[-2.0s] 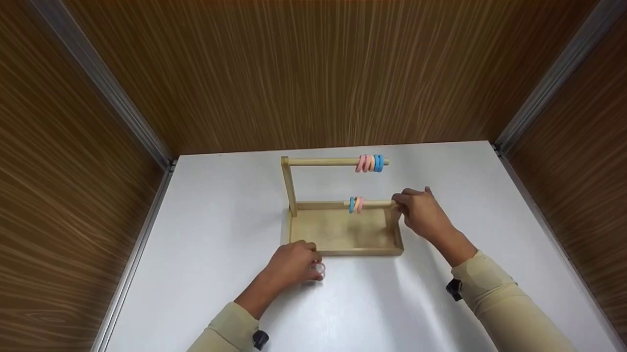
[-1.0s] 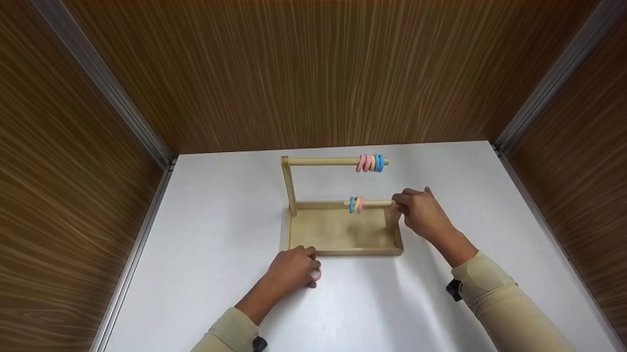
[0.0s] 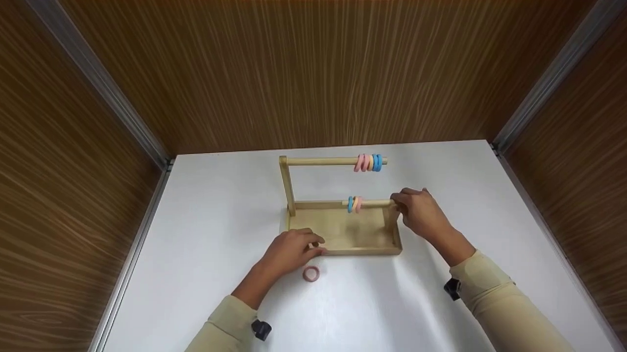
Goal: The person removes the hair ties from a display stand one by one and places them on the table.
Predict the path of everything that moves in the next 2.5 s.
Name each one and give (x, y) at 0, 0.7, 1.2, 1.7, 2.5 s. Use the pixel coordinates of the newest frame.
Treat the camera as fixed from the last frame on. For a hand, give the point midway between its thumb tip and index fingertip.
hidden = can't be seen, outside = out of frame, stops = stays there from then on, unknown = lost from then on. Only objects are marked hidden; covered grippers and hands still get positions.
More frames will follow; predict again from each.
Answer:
left hand: (330, 244) (335, 216) (339, 206) (348, 202) (357, 201)

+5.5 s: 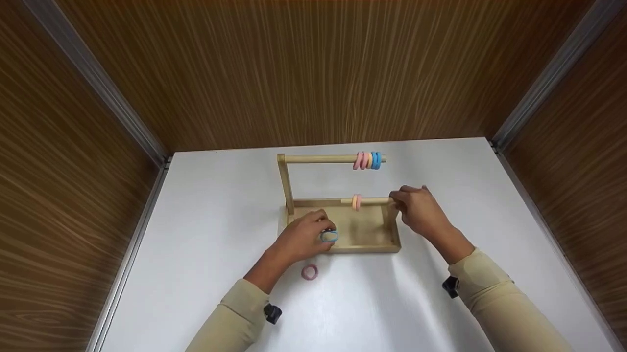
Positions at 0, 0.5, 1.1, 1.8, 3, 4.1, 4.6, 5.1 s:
blue hair tie: (329, 236) (334, 255) (336, 269) (335, 276) stops
left hand: (339, 234) (344, 254) (343, 266) (342, 270) (342, 223) (350, 199) (355, 198) (361, 198)

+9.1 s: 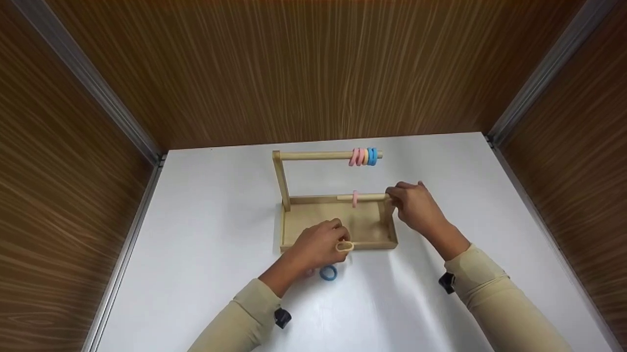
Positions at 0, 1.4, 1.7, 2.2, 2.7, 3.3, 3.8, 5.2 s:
pale yellow hair tie: (345, 246) (355, 273) stops
left hand: (352, 246) (357, 270) (358, 273) (360, 275) (358, 275) (358, 236) (346, 203) (352, 195)

